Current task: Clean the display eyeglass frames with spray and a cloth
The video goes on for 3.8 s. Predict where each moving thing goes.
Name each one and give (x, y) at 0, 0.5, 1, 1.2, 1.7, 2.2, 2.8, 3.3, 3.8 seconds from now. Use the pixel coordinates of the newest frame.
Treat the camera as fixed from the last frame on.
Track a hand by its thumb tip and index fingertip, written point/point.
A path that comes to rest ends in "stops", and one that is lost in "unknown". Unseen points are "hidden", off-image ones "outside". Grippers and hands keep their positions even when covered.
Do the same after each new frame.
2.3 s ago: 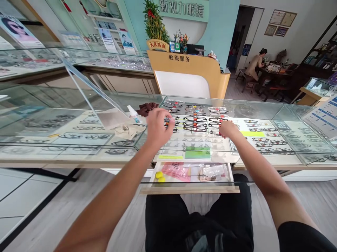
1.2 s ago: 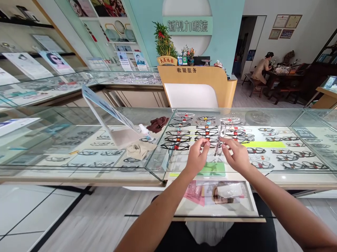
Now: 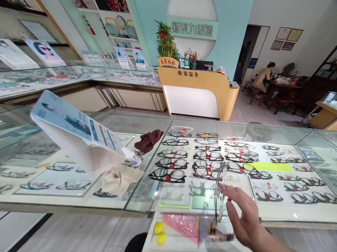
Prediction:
clear-framed eyeglasses: (220, 193) (218, 188) (217, 176) (215, 176) (204, 172) (201, 174) (205, 179) (211, 186) (224, 174)
right hand: (229, 201)/(220, 192) (227, 198)/(218, 191) (222, 186)/(215, 179) (222, 183)/(213, 175) (209, 186)/(199, 176) (205, 186)/(198, 181) (208, 187)/(208, 181) (210, 188)/(214, 187) (225, 177)/(224, 175)

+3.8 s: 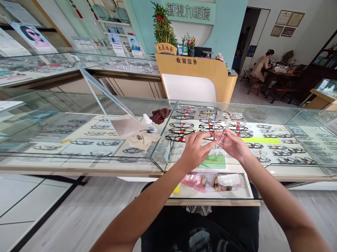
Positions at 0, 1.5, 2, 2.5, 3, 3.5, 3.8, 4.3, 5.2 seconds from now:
clear-framed eyeglasses: (224, 132) (254, 119) (256, 119) (234, 122) (214, 135) (206, 140) (215, 136) (218, 131) (219, 131)
small white spray bottle: (149, 123) (149, 122) (149, 122) (179, 126) (191, 134) (196, 137) (199, 140) (180, 125) (154, 123)
left hand: (211, 146)/(217, 143) (156, 123)/(138, 118) (154, 127)/(150, 123) (170, 112)/(180, 125) (186, 123)/(193, 137) (201, 132)/(197, 140) (205, 136)/(200, 143) (186, 124)/(183, 126) (153, 123)/(141, 116)
right hand: (225, 131)/(224, 134) (257, 117)/(256, 119) (260, 117)/(256, 120) (233, 125)/(233, 126) (213, 139)/(213, 138) (207, 145)/(207, 144) (218, 135)/(218, 136) (219, 134)/(219, 135) (220, 133)/(222, 134)

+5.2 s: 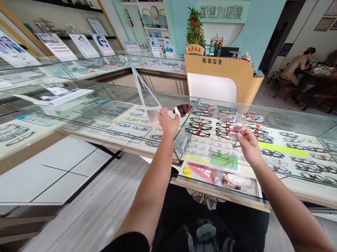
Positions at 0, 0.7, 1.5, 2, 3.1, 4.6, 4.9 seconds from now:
clear-framed eyeglasses: (236, 130) (233, 131) (234, 131) (240, 128) (248, 123) (260, 66) (259, 69)
beige cleaning cloth: (160, 130) (171, 130) (171, 132) (169, 122) (224, 138) (246, 75) (249, 78)
left hand: (176, 115)/(167, 109) (169, 126)/(166, 128) (177, 130)/(177, 132) (159, 105)/(161, 109) (213, 123)/(210, 127) (249, 61)/(239, 74) (247, 72)/(245, 81)
right hand: (237, 133)/(238, 134) (233, 134)/(233, 134) (233, 134)/(235, 135) (241, 130)/(242, 132) (252, 123)/(247, 125) (259, 64)/(258, 73) (253, 70)/(255, 77)

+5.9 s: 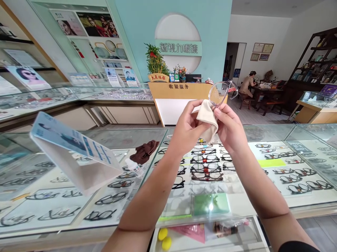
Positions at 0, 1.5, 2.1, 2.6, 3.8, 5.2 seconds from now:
clear-framed eyeglasses: (217, 102) (220, 108) (223, 112) (220, 106) (216, 106) (217, 104)
beige cleaning cloth: (207, 120) (210, 126) (210, 127) (207, 125) (210, 127) (210, 124)
left hand: (219, 119)/(207, 104) (218, 129)/(216, 123) (213, 127)/(209, 129) (211, 123)/(206, 125) (223, 126)/(215, 122) (214, 112)/(209, 124)
right hand: (212, 107)/(217, 113) (217, 109)/(221, 111) (218, 117)/(223, 110) (211, 113)/(214, 112) (210, 110)/(215, 116) (213, 104)/(216, 116)

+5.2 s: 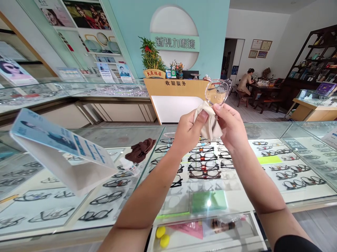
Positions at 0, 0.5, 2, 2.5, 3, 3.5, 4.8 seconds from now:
clear-framed eyeglasses: (215, 101) (213, 101) (209, 100) (209, 102) (203, 113) (198, 120) (201, 117)
beige cleaning cloth: (208, 122) (209, 127) (203, 120) (196, 112) (198, 117) (192, 115) (194, 116)
left hand: (213, 109)/(207, 122) (220, 121)/(211, 128) (208, 110)/(208, 111) (186, 97)/(200, 103) (201, 110)/(201, 112) (195, 102)/(193, 108) (200, 105)/(197, 106)
right hand: (211, 101)/(214, 113) (214, 100)/(212, 113) (208, 104)/(207, 112) (212, 104)/(212, 114) (202, 116)/(204, 123) (195, 124)/(190, 126) (197, 120)/(192, 122)

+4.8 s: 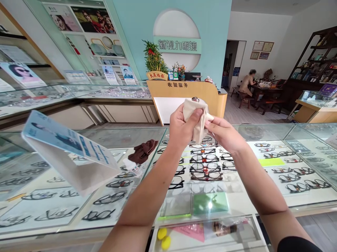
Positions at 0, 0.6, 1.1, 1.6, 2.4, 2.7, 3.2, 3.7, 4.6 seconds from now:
clear-framed eyeglasses: (203, 119) (202, 121) (218, 110) (217, 116) (206, 100) (205, 99) (208, 97) (206, 97) (201, 100)
beige cleaning cloth: (196, 118) (190, 112) (167, 103) (183, 120) (171, 116) stops
left hand: (202, 107)/(199, 108) (187, 98)/(194, 107) (167, 95)/(169, 90) (210, 133)/(201, 92) (196, 111)/(172, 86) (197, 109)/(174, 87) (194, 108)/(177, 88) (195, 106)/(179, 90) (198, 108)/(175, 88)
right hand: (200, 122)/(194, 124) (193, 122)/(189, 125) (222, 104)/(218, 117) (218, 111)/(218, 123) (217, 116)/(232, 90) (217, 113)/(233, 88) (219, 110)/(235, 85) (221, 109)/(230, 89) (218, 112)/(219, 99)

